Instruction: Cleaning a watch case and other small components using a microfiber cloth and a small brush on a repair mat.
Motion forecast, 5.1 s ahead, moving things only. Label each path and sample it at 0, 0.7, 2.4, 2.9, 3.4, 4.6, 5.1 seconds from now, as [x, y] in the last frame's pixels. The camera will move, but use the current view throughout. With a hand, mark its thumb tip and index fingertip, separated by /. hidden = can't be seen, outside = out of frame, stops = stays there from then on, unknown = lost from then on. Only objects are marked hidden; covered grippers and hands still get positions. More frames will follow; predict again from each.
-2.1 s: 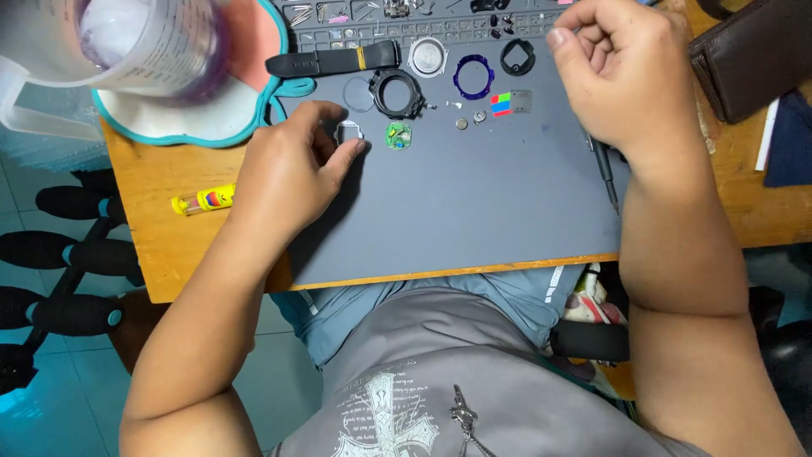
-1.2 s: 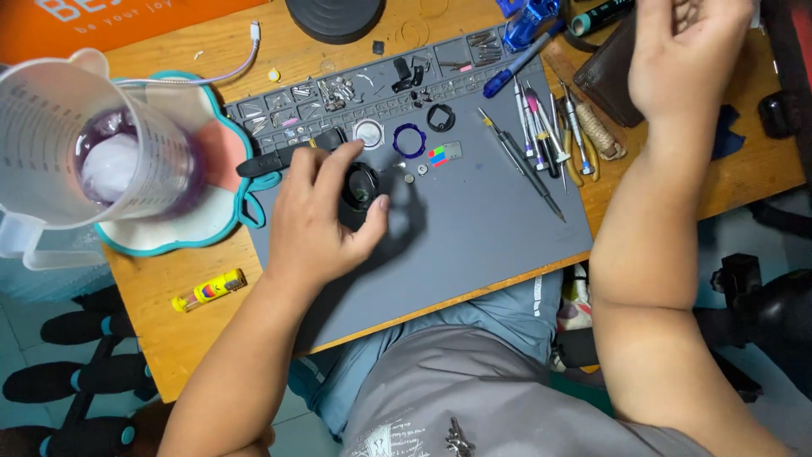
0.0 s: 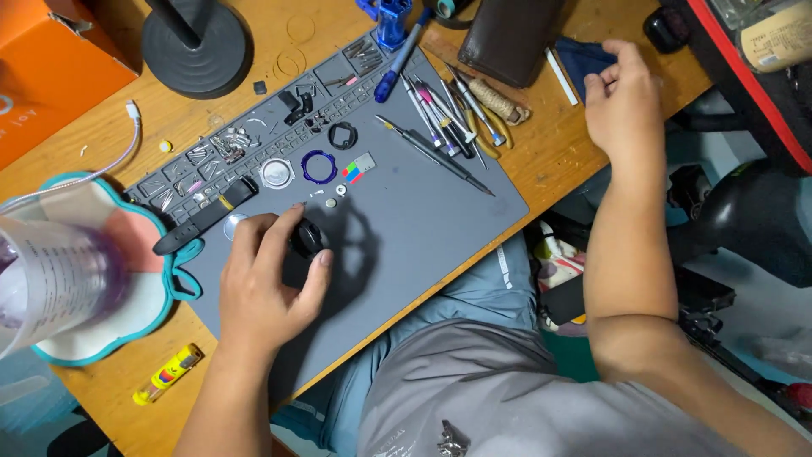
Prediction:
black watch case: [306, 237] [305, 260] [376, 310] [375, 305] [372, 299] [299, 266] [288, 250]
navy microfiber cloth: [584, 63] [576, 99] [366, 244] [366, 244] [366, 244] [334, 220] [320, 226]
small white stick: [561, 76] hidden [548, 61] hidden hidden hidden hidden
left hand: [322, 253]/[300, 210] [322, 278]/[291, 230] [384, 340]/[372, 276] [386, 331]/[371, 269] [383, 324]/[367, 266] [321, 285]/[284, 237] [308, 268]/[258, 236]
right hand: [593, 75]/[602, 45] [589, 119]/[615, 108] [550, 77]/[559, 32] unknown

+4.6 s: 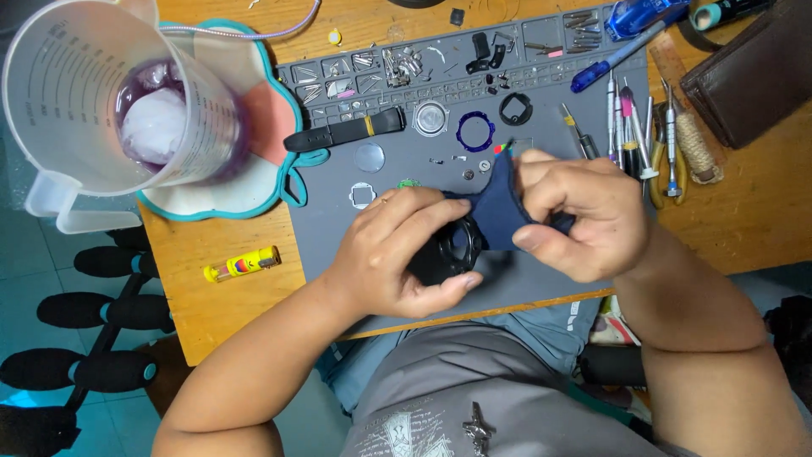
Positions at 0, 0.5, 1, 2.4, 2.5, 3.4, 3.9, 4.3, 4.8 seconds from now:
black watch case: [462, 244] [458, 221] [507, 229] [462, 236] [463, 233] [456, 213] [448, 208] [439, 218] [437, 212]
navy microfiber cloth: [500, 206] [472, 200] [506, 246] [460, 237] [455, 231] [445, 208] [442, 200] [459, 226] [452, 229]
left hand: [477, 275]/[464, 207] [466, 248]/[442, 195] [439, 257]/[434, 152] [467, 254]/[448, 251] [464, 248]/[446, 253] [454, 230]/[437, 239] [430, 207]/[422, 208] [440, 225]/[424, 215] [437, 213]/[439, 200]
right hand: [518, 230]/[541, 224] [489, 231]/[465, 191] [550, 247]/[483, 200] [463, 223]/[446, 201] [470, 218]/[454, 195] [490, 190]/[452, 178] [460, 210]/[463, 210] [459, 219]/[470, 235] [454, 256]/[476, 240]

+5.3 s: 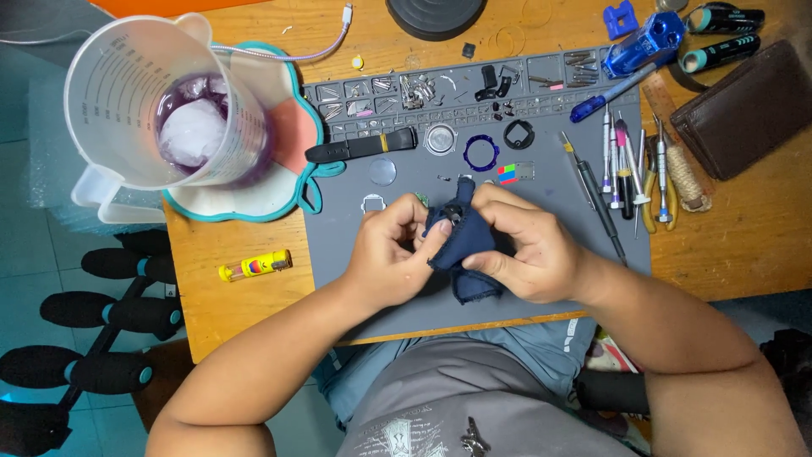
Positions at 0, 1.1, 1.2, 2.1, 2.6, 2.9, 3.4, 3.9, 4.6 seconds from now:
black watch case: [450, 220] [469, 214] [470, 214] [450, 222] [459, 234] [463, 251] [457, 240] [463, 229] [459, 228]
navy microfiber cloth: [467, 241] [470, 225] [469, 227] [461, 198] [461, 219] [463, 231] [463, 217] [464, 217] [460, 233]
left hand: [443, 220]/[430, 236] [455, 234]/[439, 208] [460, 234]/[441, 211] [446, 228]/[454, 218] [470, 245]/[446, 243] [469, 267]/[444, 263] [470, 255]/[454, 250] [462, 241]/[450, 234] [464, 246]/[445, 243]
right hand: [463, 256]/[480, 246] [497, 196]/[478, 180] [494, 194]/[476, 181] [482, 211]/[475, 202] [492, 213]/[464, 198] [497, 217]/[456, 207] [491, 215]/[463, 194] [492, 207]/[463, 188] [484, 211]/[461, 205]

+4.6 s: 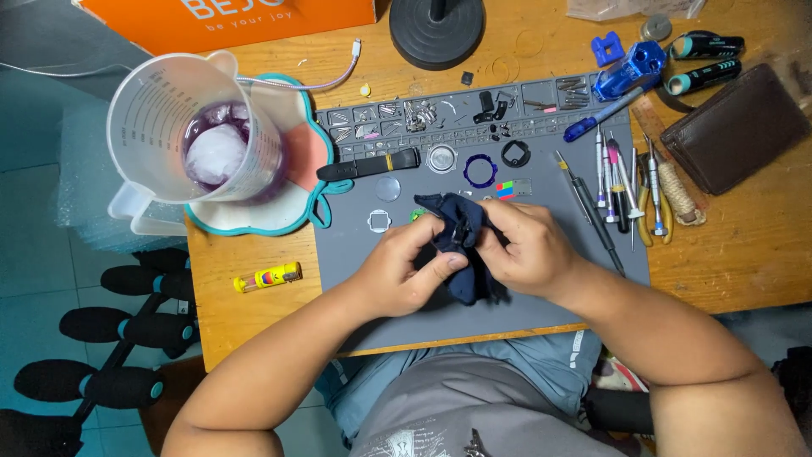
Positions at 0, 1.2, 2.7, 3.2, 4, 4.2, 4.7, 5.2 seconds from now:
black watch case: [458, 236] [464, 235] [464, 220] [461, 243] [453, 243] [450, 240] [445, 216] [439, 218]
navy microfiber cloth: [459, 241] [476, 243] [476, 234] [494, 285] [492, 256] [482, 249] [465, 218] [460, 220]
left hand: [463, 253]/[445, 250] [452, 233]/[453, 213] [458, 235]/[456, 198] [460, 260]/[456, 244] [447, 242]/[435, 235] [444, 236]/[428, 231] [434, 218]/[419, 213] [434, 222]/[418, 216]
right hand: [481, 220]/[460, 215] [483, 225]/[466, 238] [477, 209]/[462, 218] outside/[635, 9] [545, 68]/[570, 27] [492, 246]/[476, 237] [473, 210]/[466, 217] [464, 221]/[461, 229]

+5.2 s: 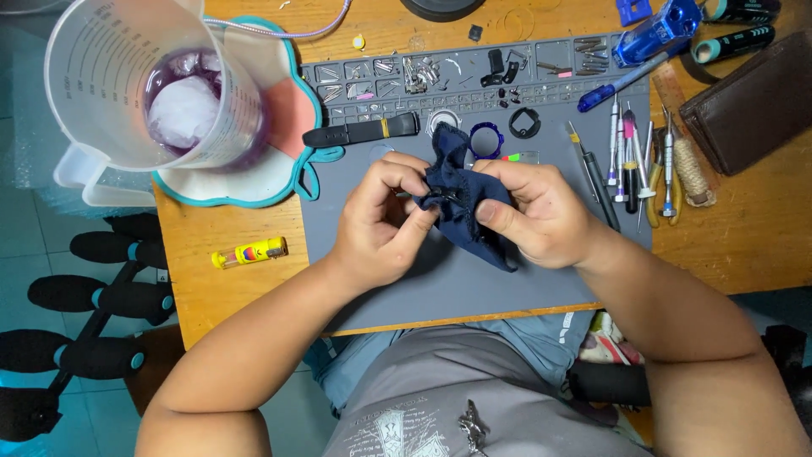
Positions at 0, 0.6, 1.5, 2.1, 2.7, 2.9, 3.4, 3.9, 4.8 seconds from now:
black watch case: [443, 196] [453, 195] [449, 200] [441, 213] [441, 206] [447, 204] [485, 212] [459, 213] [459, 226]
navy microfiber cloth: [467, 199] [463, 189] [471, 192] [460, 202] [465, 194] [470, 194] [493, 226] [480, 214] [585, 162]
left hand: [436, 200]/[419, 193] [453, 210]/[444, 186] [449, 205]/[450, 188] [437, 208]/[432, 204] [438, 202]/[438, 192] [443, 199]/[442, 192] [466, 270]/[468, 177] [451, 227]/[470, 221] [443, 199]/[429, 181]
right hand: [472, 200]/[467, 210] [482, 186]/[463, 178] [481, 199]/[481, 196] [476, 204]/[466, 201] [465, 223]/[471, 212] [480, 219]/[480, 208] [502, 276]/[520, 233] [474, 254]/[472, 239] [678, 126]/[629, 103]

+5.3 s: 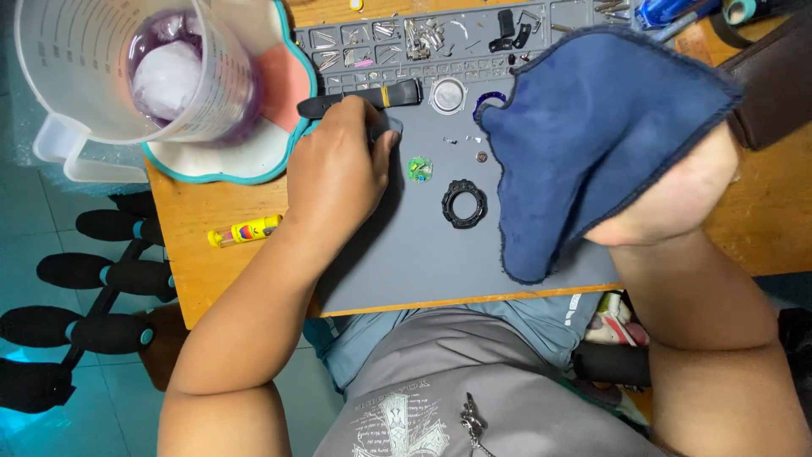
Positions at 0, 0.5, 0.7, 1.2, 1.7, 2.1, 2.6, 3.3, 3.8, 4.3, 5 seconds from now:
navy microfiber cloth: [590, 137] [509, 155] [486, 172] [494, 192] [510, 202] [482, 202] [472, 203] [463, 196] [480, 206] [485, 225] [481, 215]
clear round watch crystal: [392, 129] [455, 199] [455, 196] [460, 210] [510, 196] [499, 191] hidden hidden hidden hidden hidden
left hand: [386, 137]/[369, 125] [453, 201]/[430, 199] [455, 197]/[434, 197] [463, 212]/[458, 207] [438, 221]/[474, 164] [403, 241]/[455, 205] [465, 219]/[462, 194] [452, 210]/[453, 203] [455, 210]/[448, 204] [456, 205]/[459, 207] [451, 198]/[459, 196]
right hand: [702, 106]/[629, 36] [573, 147]/[518, 136] [535, 191]/[501, 177] [478, 196]/[480, 192] [513, 174]/[509, 175] [530, 164]/[516, 190] [496, 184]/[492, 196] [478, 198]/[486, 204] [485, 197]/[487, 211] [487, 212]/[490, 212] [488, 188]/[493, 204]

